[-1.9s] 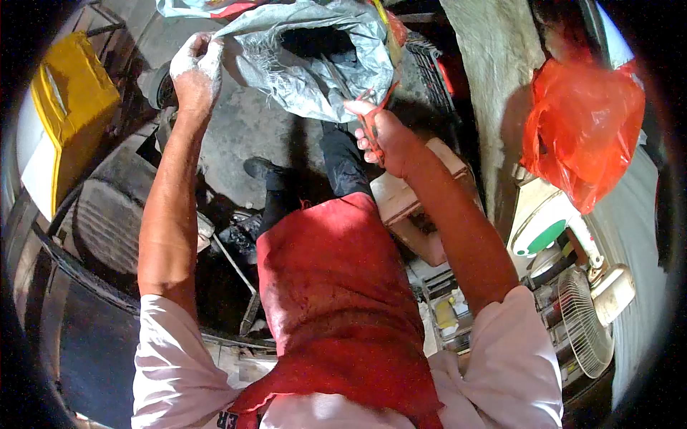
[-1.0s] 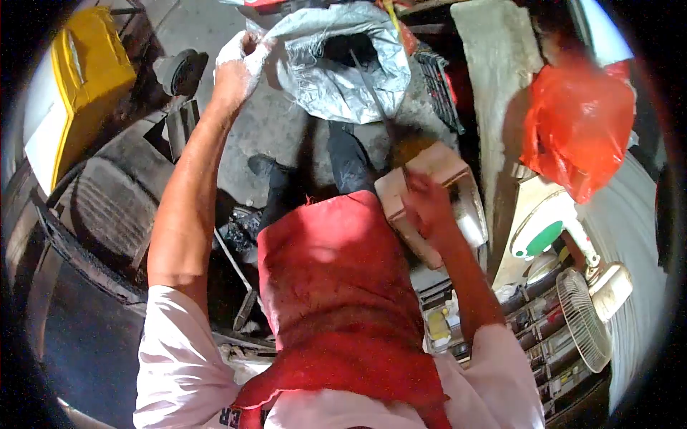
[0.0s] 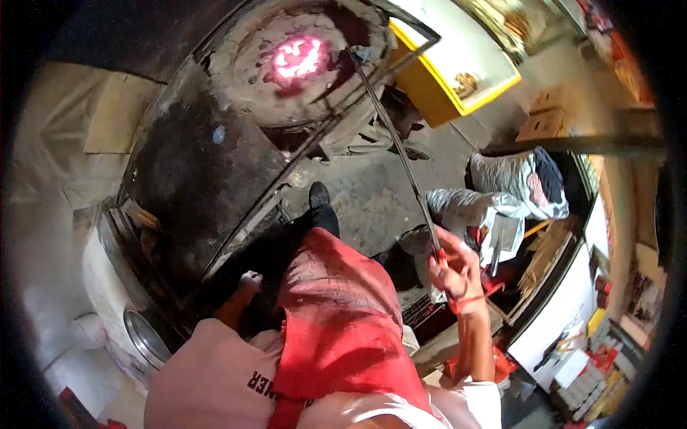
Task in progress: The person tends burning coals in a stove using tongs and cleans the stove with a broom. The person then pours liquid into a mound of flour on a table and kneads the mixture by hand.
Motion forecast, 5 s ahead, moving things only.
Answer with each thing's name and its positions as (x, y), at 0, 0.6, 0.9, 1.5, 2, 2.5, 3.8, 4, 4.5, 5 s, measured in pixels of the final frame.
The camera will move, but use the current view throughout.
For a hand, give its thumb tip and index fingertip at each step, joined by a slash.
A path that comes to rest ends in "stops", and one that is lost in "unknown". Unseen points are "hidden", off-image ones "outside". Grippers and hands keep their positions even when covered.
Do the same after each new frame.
long metal tongs: (399, 150) (309, 82) (293, 82) (295, 74) (289, 68) (299, 75) (320, 88) (316, 83) (332, 61) (361, 44)
black charcoal lump: (356, 55) (261, 49) (257, 51) hidden hidden hidden hidden hidden hidden hidden
left hand: (260, 272)/(261, 273) (262, 259)/(264, 261) (262, 255)/(265, 258) (260, 249)/(264, 253) (257, 250)/(263, 255) (259, 247)/(264, 251) (262, 247)/(266, 250) (263, 246)/(267, 248) (270, 246)/(274, 248) (298, 248)/(301, 249)
right hand: (439, 268)/(434, 232) (339, 129)/(351, 122) (320, 126)/(326, 95) (323, 115)/(329, 91) (308, 104)/(319, 84) (323, 108)/(328, 85) (348, 133)/(359, 114) (351, 131)/(360, 111) (376, 65)/(386, 58) (426, 66)/(420, 56)

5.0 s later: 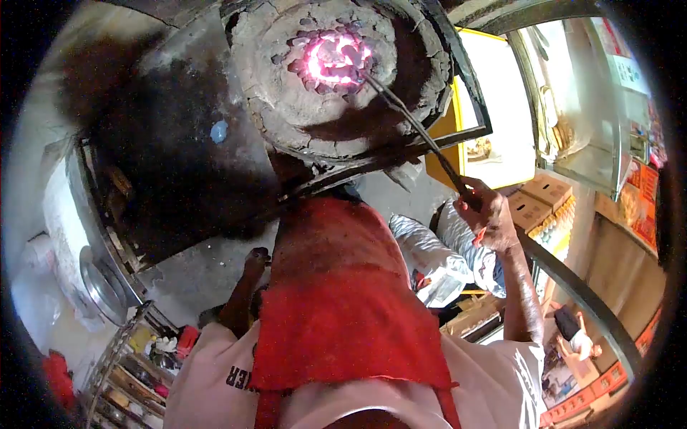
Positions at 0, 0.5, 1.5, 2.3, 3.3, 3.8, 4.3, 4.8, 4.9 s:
long metal tongs: (419, 130) (401, 137) (369, 66) (374, 66) (380, 85) (376, 58) (381, 60) stops
left hand: (264, 252)/(266, 252) (253, 240)/(257, 240) (243, 237)/(248, 237) stops
right hand: (462, 205)/(464, 185) (443, 201)/(445, 178) (402, 133)/(411, 122) (411, 129)/(416, 109) (401, 140)/(410, 121) (397, 122)/(417, 106) (397, 115)/(414, 95) stops

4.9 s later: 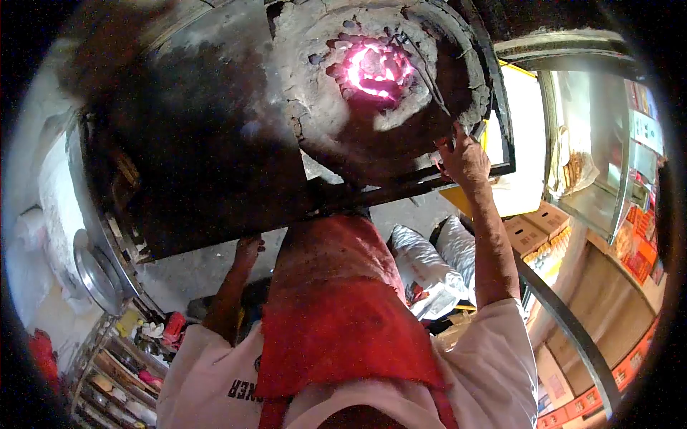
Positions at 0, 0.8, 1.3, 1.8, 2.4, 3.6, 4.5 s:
long metal tongs: (433, 89) (440, 94) (447, 132) (426, 87) (408, 109) (389, 89) (359, 114)
right hand: (444, 147)/(457, 127) (451, 141)/(462, 134) (462, 206)/(466, 194) (440, 147)/(453, 132) (439, 180)/(444, 162) (430, 155)/(434, 135) (390, 189)/(403, 163)

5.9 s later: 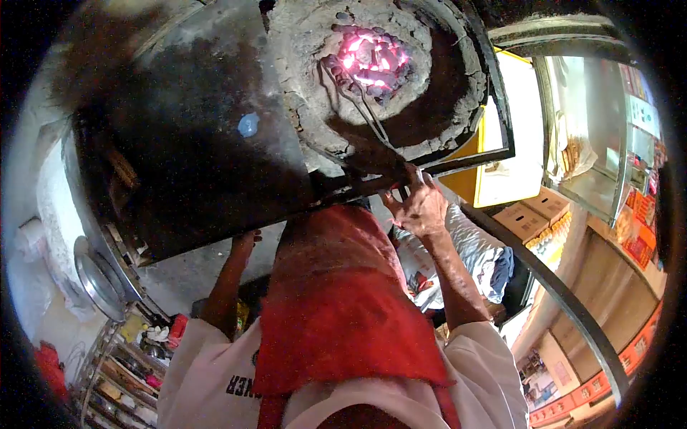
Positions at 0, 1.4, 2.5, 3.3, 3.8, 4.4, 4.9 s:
long metal tongs: (372, 123) (395, 144) (429, 136) (403, 149) (407, 152) (410, 150) (421, 153)
right hand: (392, 195)/(410, 167) (434, 215)/(441, 191) (442, 215)/(455, 195) (438, 220)/(446, 200) (439, 233)/(444, 216) (435, 233)/(440, 218) (445, 232)/(454, 214)

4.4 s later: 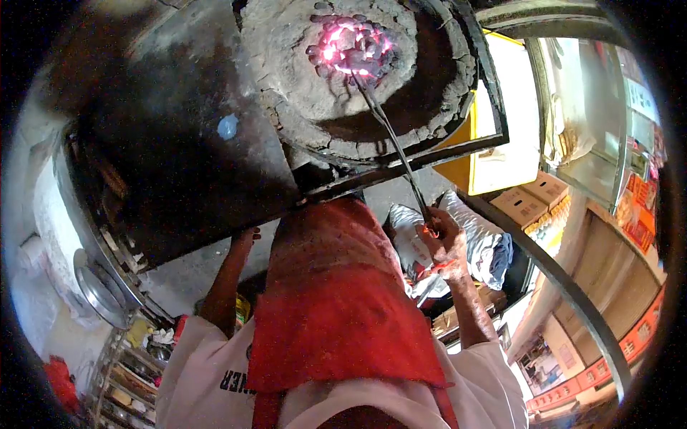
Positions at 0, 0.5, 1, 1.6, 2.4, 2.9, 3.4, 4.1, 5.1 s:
long metal tongs: (394, 142) (406, 144) (400, 142) (399, 143) (406, 148) (412, 145) (439, 127) (413, 102) (367, 35)
left hand: (253, 226)/(254, 223) (254, 221)/(255, 220) (256, 218)/(255, 217) (259, 220)/(258, 221) (260, 216)/(260, 216) (258, 216)/(259, 216) (257, 220)/(259, 219) (259, 218)/(259, 219) (244, 237)/(248, 235)
right hand: (424, 229)/(429, 212) (434, 227)/(443, 208) (423, 222)/(429, 210) (429, 220)/(436, 202) (432, 229)/(439, 213) (438, 219)/(447, 200) (452, 194)/(465, 179) (443, 190)/(451, 168) (417, 74)/(421, 51)

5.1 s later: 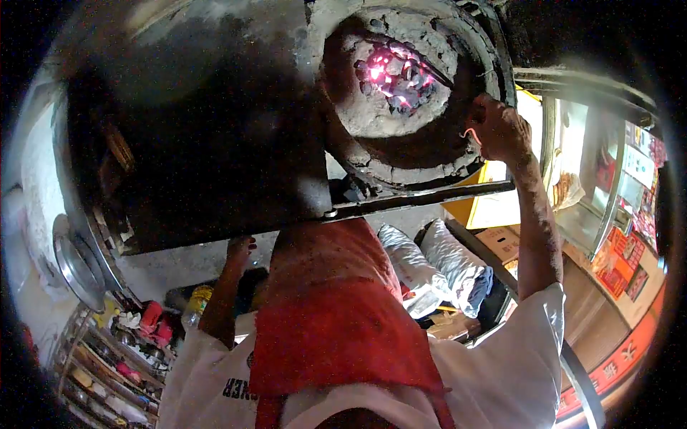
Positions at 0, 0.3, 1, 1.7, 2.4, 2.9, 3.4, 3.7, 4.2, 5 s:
long metal tongs: (438, 75) (442, 78) (470, 111) (437, 95) (436, 126) (417, 70) (420, 79) (432, 95) (440, 79) (476, 130)
left hand: (247, 236)/(250, 235) (247, 235)/(250, 234) (251, 227)/(255, 224) (252, 232)/(253, 230) (247, 229)/(249, 222) (245, 233)/(246, 230) (250, 229)/(251, 228) (251, 227)/(250, 226) (254, 226)/(253, 225) (253, 221)/(253, 220)
right hand: (472, 124)/(479, 104) (475, 128)/(480, 114) (495, 177)/(501, 160) (468, 154)/(474, 138) (469, 202)/(476, 183) (433, 122)/(445, 110) (435, 129)/(448, 118) (446, 146)/(459, 132) (468, 117)/(473, 108) (494, 205)/(497, 193)

